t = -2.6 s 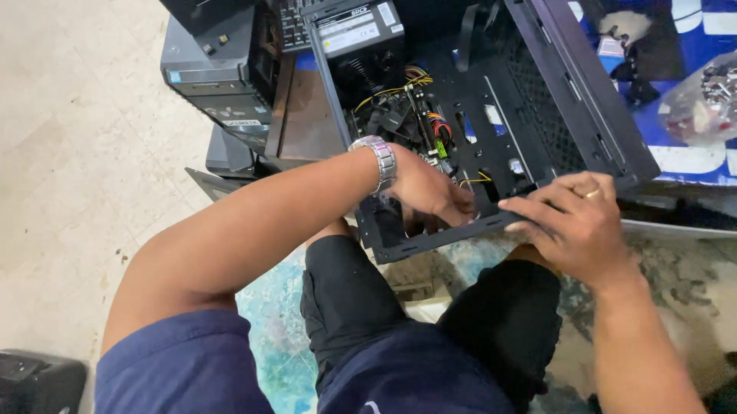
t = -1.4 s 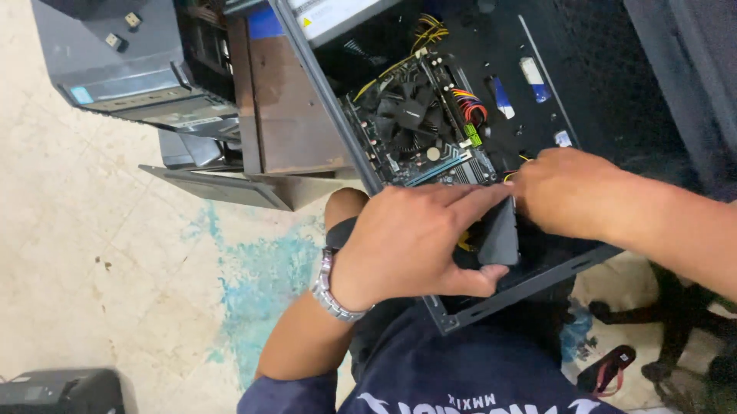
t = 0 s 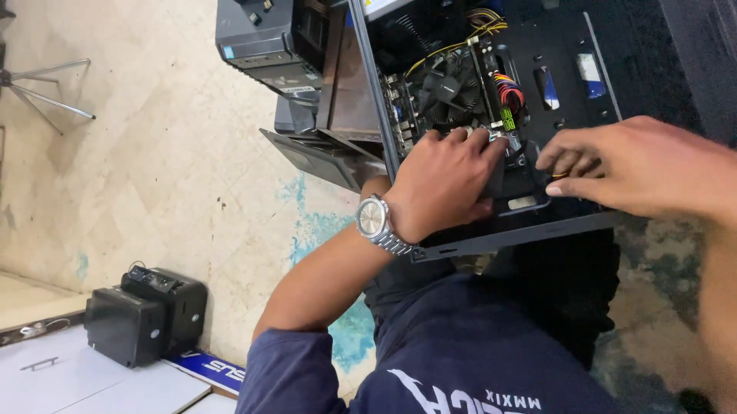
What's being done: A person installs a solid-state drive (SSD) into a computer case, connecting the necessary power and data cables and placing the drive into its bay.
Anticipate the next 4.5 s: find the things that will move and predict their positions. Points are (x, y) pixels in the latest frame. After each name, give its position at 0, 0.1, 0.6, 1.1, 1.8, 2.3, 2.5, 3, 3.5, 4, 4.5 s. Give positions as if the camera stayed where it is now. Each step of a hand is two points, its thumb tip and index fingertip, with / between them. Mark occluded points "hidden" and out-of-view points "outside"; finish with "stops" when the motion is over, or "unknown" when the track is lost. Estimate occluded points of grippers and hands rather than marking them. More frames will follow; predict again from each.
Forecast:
black SSD with white label: (493, 184) (495, 185) (518, 185) (526, 183) (503, 186) (510, 178) (509, 178) (508, 182) (507, 183) (503, 175) (503, 170)
SATA power cable with colored wires: (555, 175) (551, 178) (556, 174) (557, 177) (559, 161) (560, 158) (559, 158) (557, 160) (550, 161) (555, 164) (558, 169)
left hand: (492, 208)/(497, 145) (492, 207)/(502, 141) (525, 193)/(519, 192) (550, 215)/(518, 233) (511, 188)/(516, 162) (512, 178)/(513, 154) (512, 177)/(513, 152) (512, 180)/(513, 155) (510, 179)/(511, 156) (503, 174)/(502, 152) (505, 167)/(505, 143)
right hand: (552, 193)/(544, 167) (551, 190)/(541, 177) (557, 182)/(554, 175) (558, 180)/(554, 177) (561, 168)/(553, 163) (561, 168)/(555, 163) (557, 167)/(553, 164) (553, 171)/(550, 171) (550, 176)/(540, 156) (550, 178)/(560, 169) (553, 197)/(559, 166)

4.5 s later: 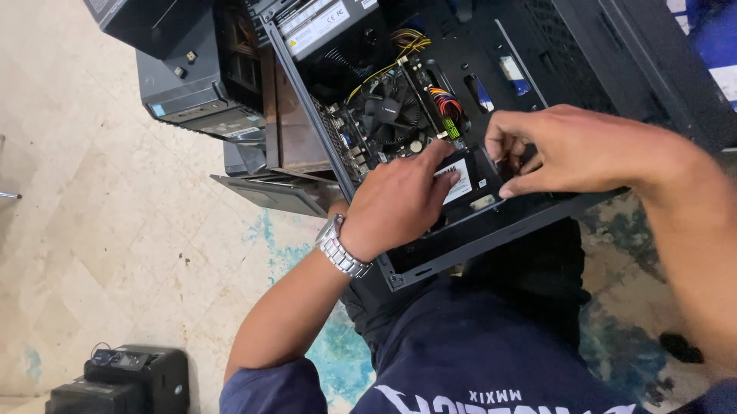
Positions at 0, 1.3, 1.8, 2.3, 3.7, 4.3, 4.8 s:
black SSD with white label: (455, 179) (455, 184) (454, 178) (447, 169) (445, 164) (447, 166) (452, 171)
SATA power cable with colored wires: (503, 170) (494, 165) (494, 157) (487, 155) (500, 155) (496, 158) (501, 161)
left hand: (455, 177)/(450, 154) (457, 180)/(460, 155) (456, 173)/(458, 143) (455, 167)/(458, 133) (450, 161)/(457, 131) (451, 164)/(456, 129) (456, 169)/(460, 141)
right hand: (506, 196)/(504, 166) (494, 173)/(488, 159) (497, 164)/(490, 160) (487, 171)/(483, 148) (496, 162)/(491, 137) (492, 160)/(494, 153) (496, 161)/(489, 149)

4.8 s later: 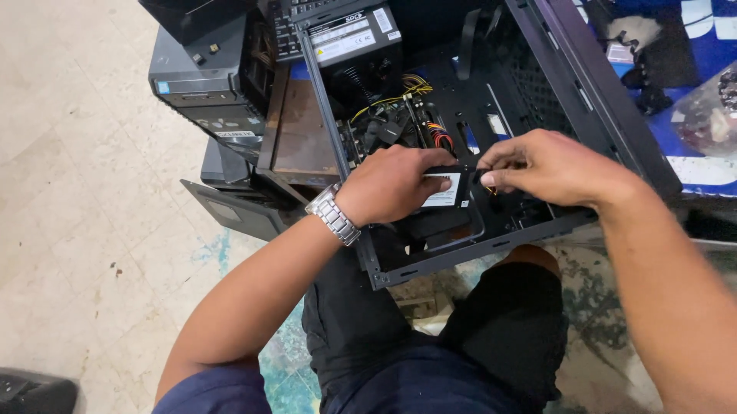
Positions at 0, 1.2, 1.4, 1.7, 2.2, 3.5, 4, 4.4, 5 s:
SATA power cable with colored wires: (488, 185) (477, 185) (477, 183) (474, 189) (478, 180) (471, 181) (476, 183) (473, 184) (471, 187)
left hand: (449, 185)/(454, 164) (445, 184)/(455, 164) (444, 184)/(452, 165) (445, 185)/(451, 168) (447, 173)/(453, 157) (437, 175)/(436, 156) (444, 181)/(445, 163) (446, 184)/(446, 171) (448, 185)/(449, 169)
right hand: (485, 182)/(477, 176) (480, 183)/(474, 184) (479, 185)/(473, 185) (478, 188)/(472, 191) (479, 176)/(471, 178) (478, 179)/(464, 164) (483, 183)/(476, 179) (479, 184)/(481, 182) (480, 184)/(471, 176)

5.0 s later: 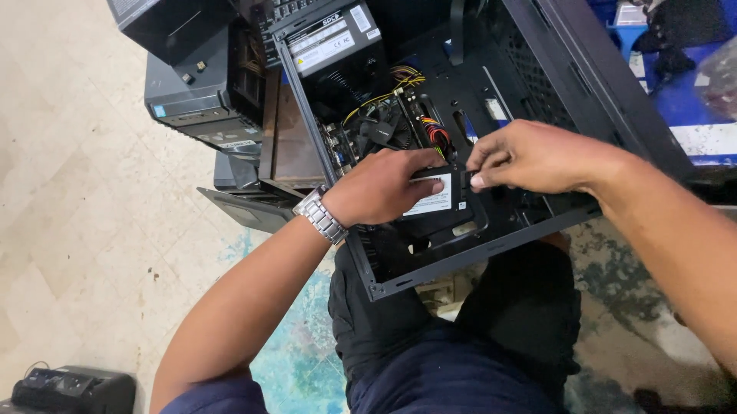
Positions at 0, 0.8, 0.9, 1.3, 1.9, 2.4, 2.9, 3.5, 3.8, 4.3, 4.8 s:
black SSD with white label: (433, 193) (438, 191) (439, 189) (443, 187) (434, 186) (437, 185) (438, 211) (449, 210) (452, 204) (450, 206) (443, 201)
SATA power cable with colored wires: (471, 181) (474, 181) (475, 182) (476, 179) (480, 178) (481, 178) (485, 171) stops
black SATA data cable: hidden hidden hidden hidden hidden hidden hidden hidden (658, 74) (620, 101) outside
left hand: (442, 187)/(443, 169) (444, 182)/(448, 160) (446, 181)/(450, 162) (448, 178)/(452, 157) (436, 176)/(441, 158) (438, 174)/(443, 156) (445, 204)/(456, 161) (459, 205)/(470, 166) (463, 202)/(472, 160) (459, 205)/(466, 162) (441, 200)/(468, 166)
right hand: (474, 184)/(467, 174) (472, 181)/(472, 180) (473, 180)/(471, 179) (473, 179)/(478, 183) (473, 173)/(463, 170) (474, 169)/(465, 165) (482, 137)/(470, 132) (638, 81)/(644, 49) (672, 78)/(684, 56) (626, 148)/(595, 102) (731, 23)/outside

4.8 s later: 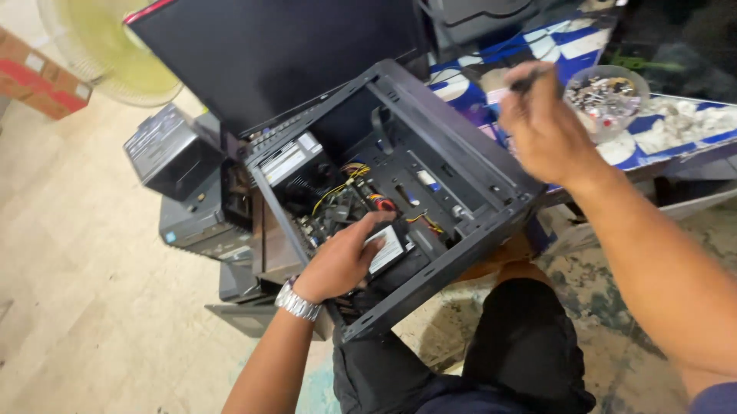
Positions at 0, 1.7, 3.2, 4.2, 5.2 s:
black SATA data cable: (524, 83) (553, 118) (442, 217) (438, 209) (461, 163)
left hand: (380, 246)/(394, 218) (379, 236)/(380, 213) (377, 239)/(383, 216) (371, 232)/(380, 214) (372, 232)/(380, 212)
right hand: (506, 99)/(495, 72) outside/(641, 36) (429, 240)/(445, 219) (441, 196)/(435, 201) (434, 261)/(441, 239)

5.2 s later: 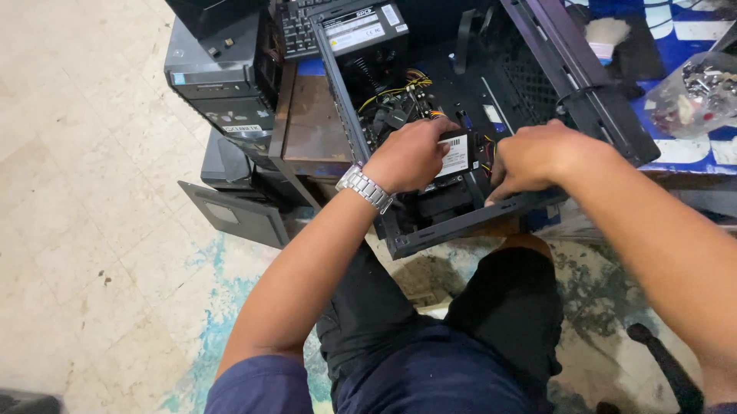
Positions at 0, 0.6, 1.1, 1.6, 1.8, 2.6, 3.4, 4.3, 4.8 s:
black SSD with white label: (453, 154) (453, 156) (453, 155) (455, 158) (456, 160) (457, 158) (454, 161) (459, 163) (460, 177)
black SATA data cable: (572, 101) (495, 149) (504, 152) (510, 154) (502, 154) (495, 148) (487, 149) (513, 141) (533, 153)
left hand: (446, 147)/(456, 128) (445, 148)/(458, 133) (444, 150)/(457, 133) (446, 150)/(458, 138) (448, 150)/(459, 139) (451, 150)/(457, 144) (447, 155)/(455, 143) (453, 157)/(462, 141) (454, 170)/(462, 157)
right hand: (491, 200)/(502, 181) (545, 144)/(495, 139) (515, 160)/(506, 148) (512, 151)/(504, 156) (505, 152)/(499, 160) (502, 149)/(496, 155) (493, 152)/(488, 158) (529, 153)/(511, 129) (620, 123)/(647, 116)

